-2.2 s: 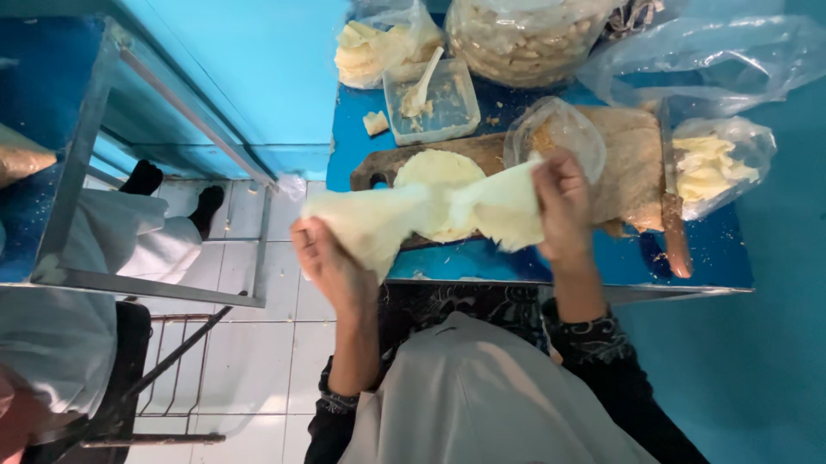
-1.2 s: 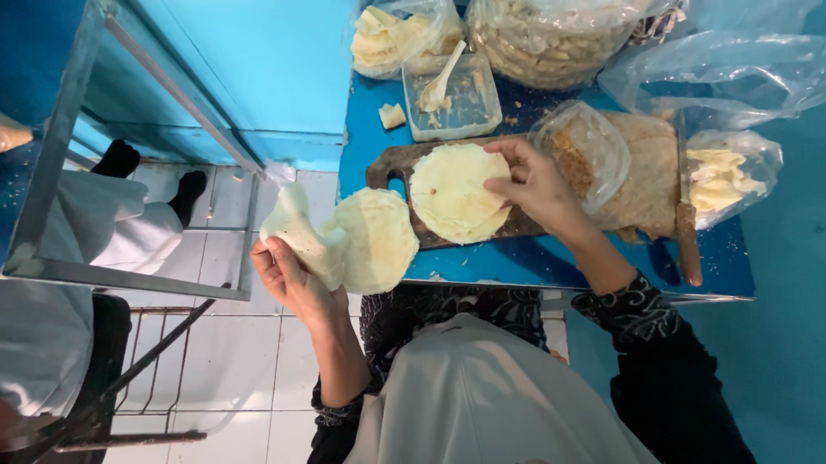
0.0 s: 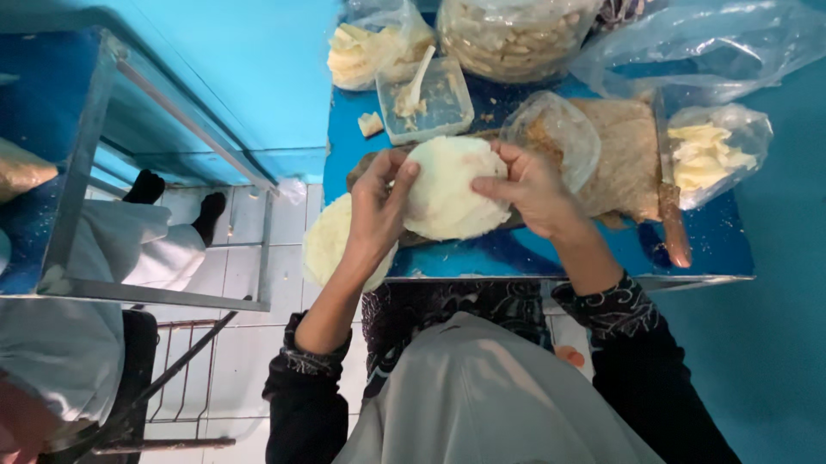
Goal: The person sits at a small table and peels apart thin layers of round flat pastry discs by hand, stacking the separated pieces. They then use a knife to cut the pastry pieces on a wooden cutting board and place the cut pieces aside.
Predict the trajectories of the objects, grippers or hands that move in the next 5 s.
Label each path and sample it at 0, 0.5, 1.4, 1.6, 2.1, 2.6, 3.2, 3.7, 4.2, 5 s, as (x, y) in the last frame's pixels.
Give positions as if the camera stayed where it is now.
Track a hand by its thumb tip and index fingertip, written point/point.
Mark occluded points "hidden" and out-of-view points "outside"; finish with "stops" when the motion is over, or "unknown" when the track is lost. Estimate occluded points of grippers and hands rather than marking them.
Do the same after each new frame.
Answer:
thin round pastry sheet: (452, 188) (446, 188) (436, 184) (433, 174) stops
thin round pastry sheet: (336, 242) (336, 242) (336, 242) (336, 242) (336, 242) (340, 236) (444, 232) (434, 234) (452, 234) (385, 243)
left hand: (414, 165)/(413, 170) (410, 160)/(405, 159) (408, 223)/(415, 210) (405, 219)/(410, 212) (397, 230)/(405, 202) (288, 261)/(289, 253) (378, 228)/(412, 201) (408, 235)/(433, 227) (445, 248)/(455, 229) (355, 251)/(354, 239)
right hand: (475, 186)/(469, 158) (473, 164)/(469, 146) (474, 226)/(468, 207) (461, 230)/(465, 220) (465, 244)/(457, 220) (371, 272)/(359, 260) (474, 187)/(462, 179) (438, 241)/(455, 219) (475, 243)/(477, 234) (589, 211)/(560, 187)

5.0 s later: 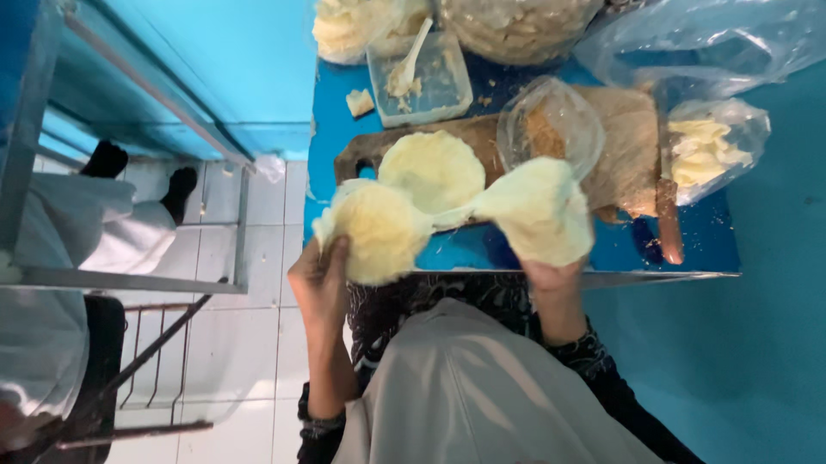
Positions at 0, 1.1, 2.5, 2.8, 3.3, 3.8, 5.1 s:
thin round pastry sheet: (539, 210) (428, 208) (444, 204) stops
thin round pastry sheet: (374, 232) (337, 229) stops
left hand: (341, 239)/(340, 226) (369, 200)/(425, 181) (433, 221)/(432, 223) (436, 215)/(433, 220) (429, 218)/(430, 216) (455, 239)/(438, 223) (428, 227)/(409, 224)
right hand: (581, 202)/(552, 177) (439, 263)/(445, 243) (443, 226)/(452, 213) (443, 234)/(455, 215) (465, 215)/(467, 206) (457, 230)/(449, 222) (453, 225)/(458, 206)

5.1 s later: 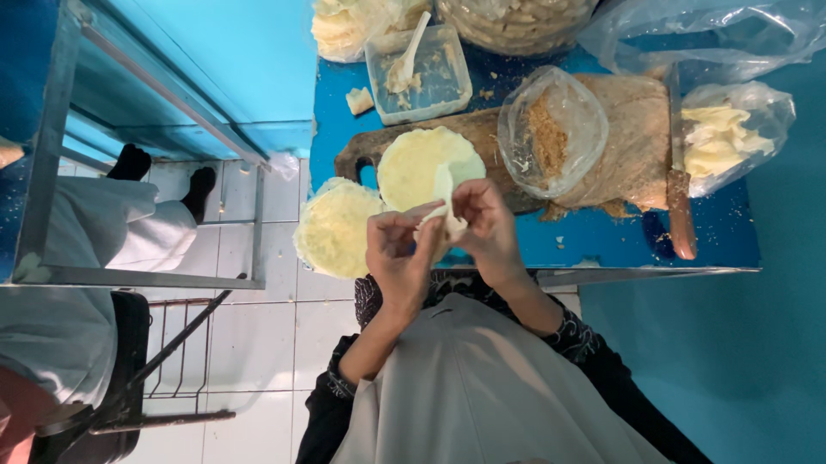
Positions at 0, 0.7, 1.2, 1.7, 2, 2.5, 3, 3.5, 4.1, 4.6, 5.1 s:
thin round pastry sheet: (447, 206) (451, 221) (456, 213) (446, 217) (442, 228) (436, 228) (435, 231) (459, 246) (498, 197) (404, 179) (402, 173)
thin round pastry sheet: hidden hidden hidden hidden hidden hidden hidden hidden (377, 212) (295, 231) (316, 220)
left hand: (430, 224)/(412, 222) (438, 215)/(429, 195) (426, 208)/(428, 197) (411, 200)/(408, 194) (416, 201)/(426, 204) (427, 194)/(428, 187) (436, 212)/(420, 191) (435, 215)/(427, 212) (328, 208)/(324, 206) (268, 232)/(271, 228) (294, 215)/(295, 207)
right hand: (455, 222)/(460, 202) (449, 209)/(470, 187) (473, 193)/(483, 172) (482, 183)/(480, 167) (448, 196)/(454, 178) (461, 191)/(466, 181) (461, 191)/(464, 187) (475, 186)/(487, 175) (552, 145)/(530, 138) (451, 181)/(433, 173) (454, 222)/(442, 207)

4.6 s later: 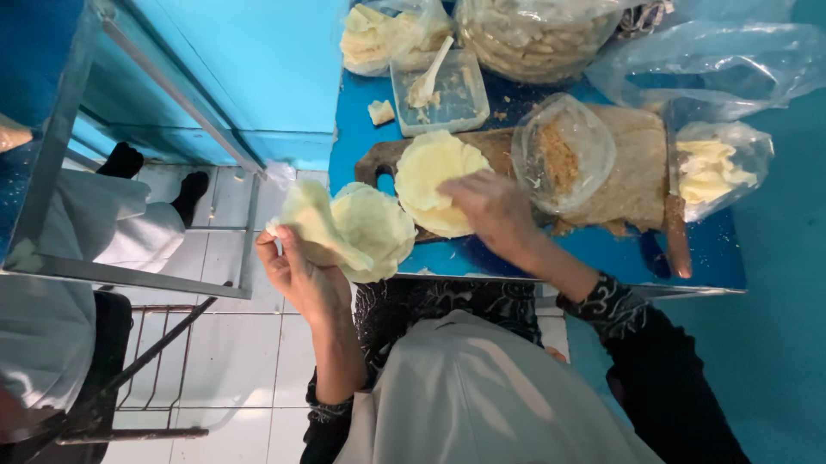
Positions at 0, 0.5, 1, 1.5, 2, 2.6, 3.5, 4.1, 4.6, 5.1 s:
thin round pastry sheet: (316, 228) (343, 217) (469, 213) (459, 186) (449, 178) stops
thin round pastry sheet: (377, 229) (377, 229) (377, 229) (377, 229) (377, 229) (363, 213) (450, 222) (458, 242) (470, 240) (474, 250)
left hand: (280, 231)/(282, 228) (310, 215)/(310, 208) (427, 178)/(414, 173) (435, 178)/(423, 141) (424, 181)/(407, 147) (284, 240)/(283, 237) (418, 226)/(440, 224) (453, 254)/(458, 254) (462, 255)/(469, 251) (464, 265)/(461, 239)
right hand: (462, 193)/(446, 184) (463, 233)/(452, 217) (477, 199)/(468, 166) (465, 163)/(466, 120) (467, 174)/(461, 134) (402, 213)/(400, 209) (444, 276)/(446, 267) (464, 255)/(471, 234) (487, 249)/(487, 233) (490, 258)/(493, 248)

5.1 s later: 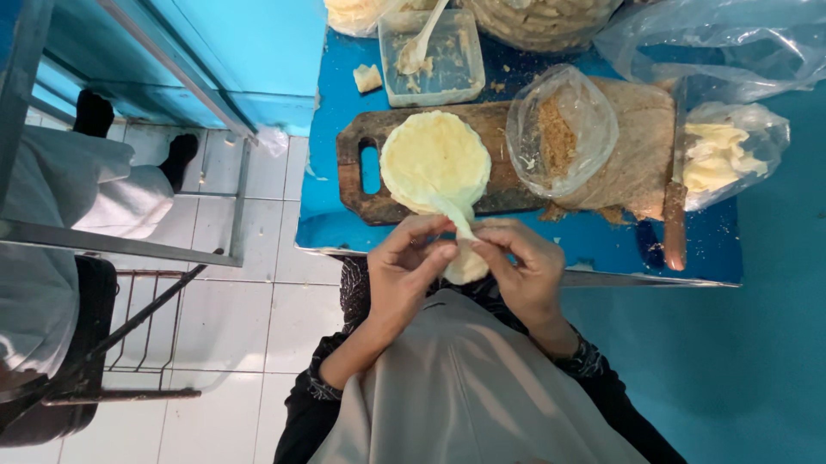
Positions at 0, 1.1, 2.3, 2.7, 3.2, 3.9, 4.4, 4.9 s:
thin round pastry sheet: (458, 235) (447, 211) (448, 222) (457, 230) (455, 222) (447, 217) (440, 220) (430, 225)
left hand: (449, 249)/(447, 221) (434, 222)/(450, 210) (441, 248)/(432, 214) (446, 243)/(451, 221) (453, 243)/(447, 219) (456, 240)/(440, 223) (443, 236)/(434, 228) (444, 244)/(431, 233)
right hand: (476, 242)/(480, 231) (451, 239)/(460, 228) (464, 242)/(471, 230) (458, 254)/(474, 229) (475, 243)/(476, 233) (479, 233)/(471, 229) (455, 251)/(456, 251) (457, 239)/(449, 235)

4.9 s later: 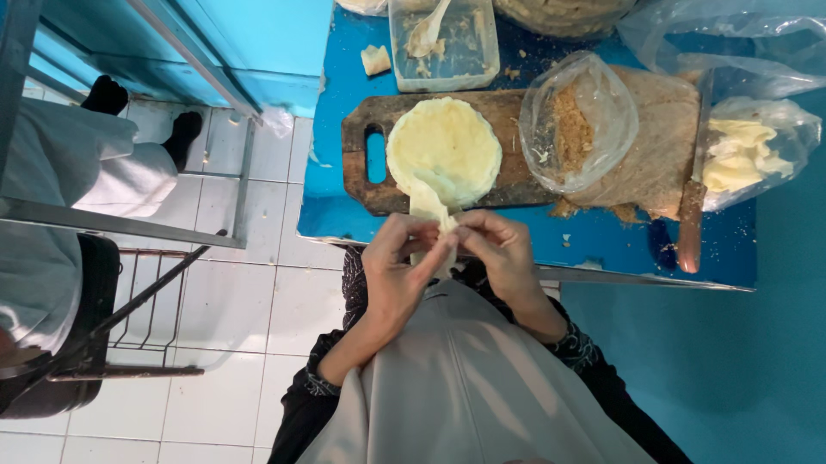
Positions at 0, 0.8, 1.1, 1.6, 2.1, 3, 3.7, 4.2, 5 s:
thin round pastry sheet: (435, 217) (443, 230) (471, 238) (498, 220) (551, 199) (520, 222) (520, 222) (520, 222) (504, 205)
thin round pastry sheet: hidden hidden (433, 245) (422, 233) (349, 213) (460, 162) (449, 154) (447, 147) (447, 147)
left hand: (449, 238)/(435, 226) (423, 240)/(418, 240) (411, 231)/(406, 229) (405, 223)/(395, 216) (340, 208)/(309, 160) (450, 147)/(443, 106) (420, 134)/(420, 103) (453, 171)/(442, 132) (442, 199)/(435, 183)
right hand: (462, 232)/(454, 227) (488, 222)/(479, 210) (478, 220)/(470, 201) (521, 202)/(513, 184) (599, 179)/(576, 155) (499, 183)/(492, 181) (493, 162)/(508, 154) (516, 192)/(508, 178) (544, 194)/(541, 171)

